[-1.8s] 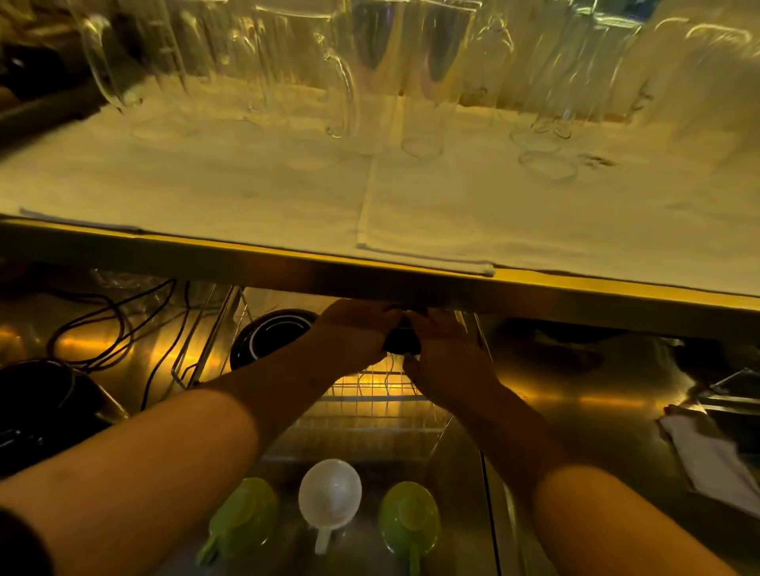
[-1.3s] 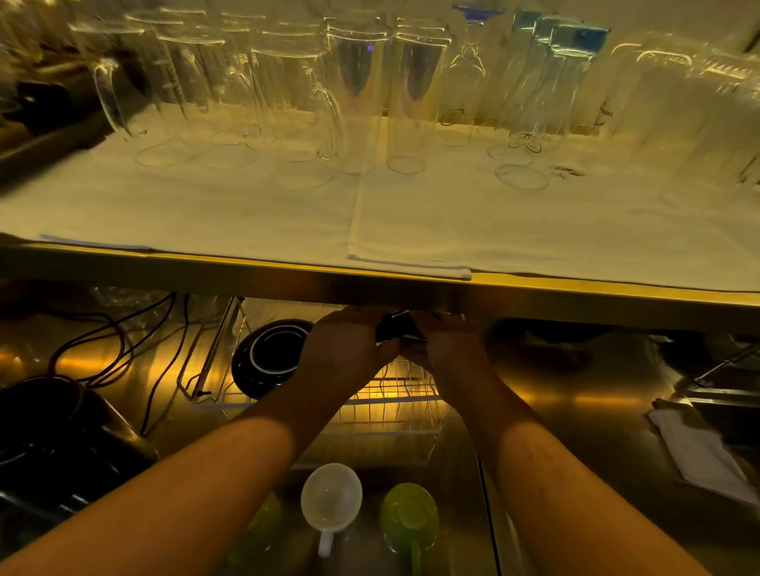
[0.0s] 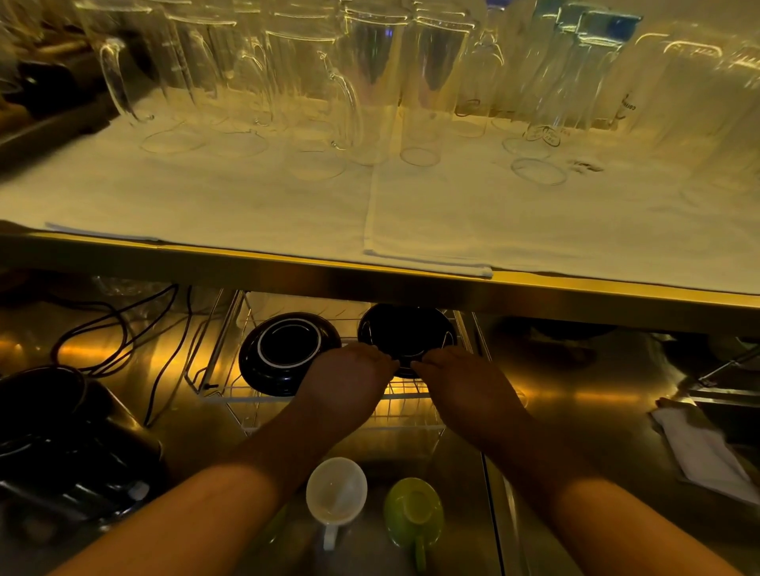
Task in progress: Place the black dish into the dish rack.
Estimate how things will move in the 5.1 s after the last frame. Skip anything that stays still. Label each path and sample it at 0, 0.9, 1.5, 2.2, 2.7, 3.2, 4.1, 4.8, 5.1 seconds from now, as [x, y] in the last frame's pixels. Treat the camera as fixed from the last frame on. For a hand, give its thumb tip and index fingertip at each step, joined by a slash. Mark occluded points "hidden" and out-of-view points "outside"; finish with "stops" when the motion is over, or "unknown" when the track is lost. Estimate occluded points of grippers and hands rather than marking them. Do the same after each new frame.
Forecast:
black saucer dish: [407, 336] [399, 347] [399, 347] [399, 347] [400, 338] [404, 331] [391, 322] stops
black saucer dish: [289, 352] [253, 369] [209, 336] [255, 354] [266, 357] [280, 332] [280, 322] stops
left hand: [384, 370]/[395, 357] [296, 381]/[286, 342] [258, 364]/[245, 338] [265, 384]/[288, 364] [296, 392]/[297, 351] [304, 360]/[304, 331] [294, 363]/[301, 327] [279, 370]/[298, 347] [292, 355]/[287, 331]
right hand: [439, 394]/[420, 367] [309, 364]/[323, 398] [263, 333]/[253, 321] [315, 392]/[292, 372] [383, 372]/[386, 342] [397, 367]/[391, 347] [385, 358]/[384, 334] [404, 370]/[390, 357] [397, 356]/[397, 331]

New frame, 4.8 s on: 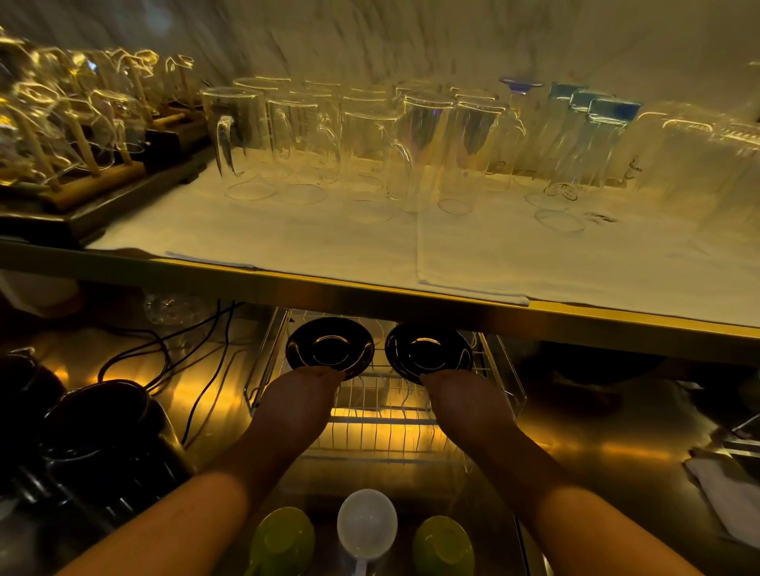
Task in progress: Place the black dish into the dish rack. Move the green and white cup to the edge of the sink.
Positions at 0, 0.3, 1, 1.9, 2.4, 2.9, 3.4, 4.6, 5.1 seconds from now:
green cup: [443, 547] [443, 547] [443, 547] [443, 547] [443, 547] [443, 547] [443, 547] [461, 519] [538, 484]
left hand: [324, 392]/[342, 371] [338, 377]/[333, 355] [338, 381]/[345, 371] [341, 375]/[346, 366] [343, 375]/[347, 365] [352, 447]/[345, 397] outside [433, 566]/outside [437, 564]/outside
right hand: [440, 397]/[426, 384] [434, 382]/[433, 359] [440, 386]/[429, 375] [445, 386]/[431, 376] [444, 387]/[433, 376] [445, 446]/[442, 400] outside/[440, 540] [485, 557]/[473, 531] [566, 503]/[557, 509]

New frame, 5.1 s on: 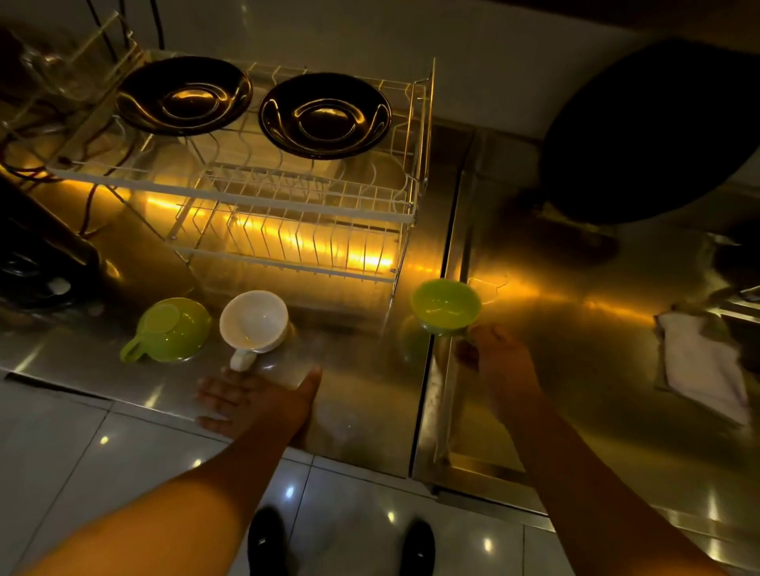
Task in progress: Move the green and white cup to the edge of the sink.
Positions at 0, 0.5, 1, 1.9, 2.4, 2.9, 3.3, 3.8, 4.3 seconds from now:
green cup: [446, 306] [502, 273] [493, 278] stops
white cup: [254, 322] [254, 322] [254, 322] [254, 322] [253, 315] [260, 304] [290, 306] [421, 330] [533, 326]
left hand: [323, 365]/[235, 372] [329, 363]/[240, 374] [333, 352]/[246, 374] [311, 359]/[214, 373] [275, 367]/[236, 375] [291, 359]/[218, 371] [314, 361]/[217, 370] [330, 372]/[280, 332] [399, 371]/[383, 327]
right hand: [473, 329]/[462, 333] [497, 303]/[497, 299] [490, 305]/[486, 304] [310, 337]/[311, 336] [228, 346]/[261, 339] [260, 334]/[270, 343] [310, 329]/[309, 347] [426, 364]/[420, 379] [536, 361]/[524, 369]

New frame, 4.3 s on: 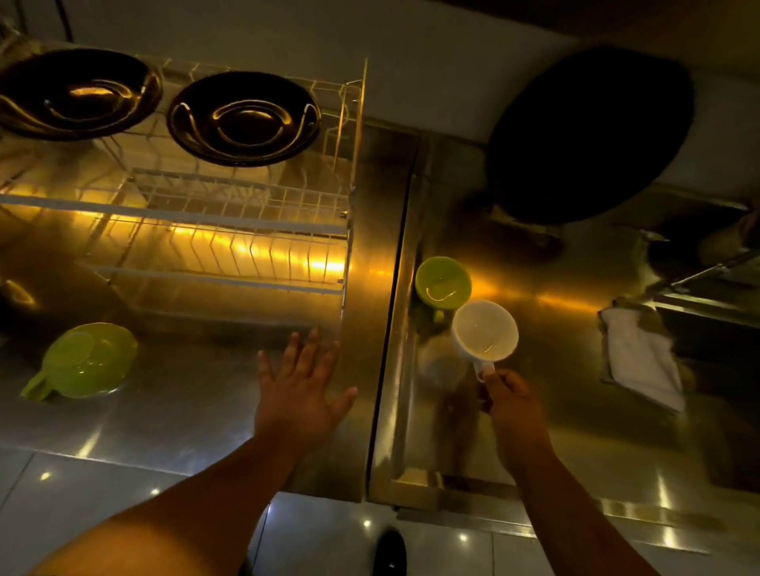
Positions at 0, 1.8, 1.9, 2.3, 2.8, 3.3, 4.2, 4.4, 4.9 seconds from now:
white cup: [484, 331] [498, 296] stops
green cup: [89, 360] [89, 360] [89, 360] [89, 360] [86, 323] [287, 331] [537, 362] [554, 341] [558, 316]
left hand: [351, 387]/[333, 341] [291, 403]/[276, 364] [243, 414]/[228, 376] unknown
right hand: [488, 367]/[477, 376] [314, 368]/[315, 355] [231, 375]/[233, 355] unknown

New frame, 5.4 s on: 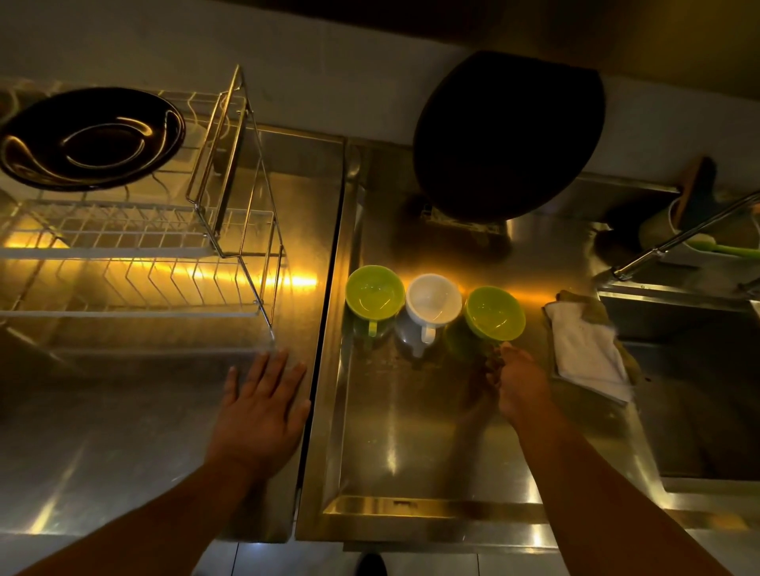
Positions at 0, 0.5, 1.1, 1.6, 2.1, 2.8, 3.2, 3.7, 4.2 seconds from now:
right hand: [502, 346]/[495, 347] [497, 344]/[489, 347] [489, 344]/[488, 354] [422, 334]/[435, 343] [364, 328]/[377, 336] [427, 334]/[436, 343] [429, 330]/[434, 343] [485, 338]/[505, 330] [491, 339]/[493, 340]

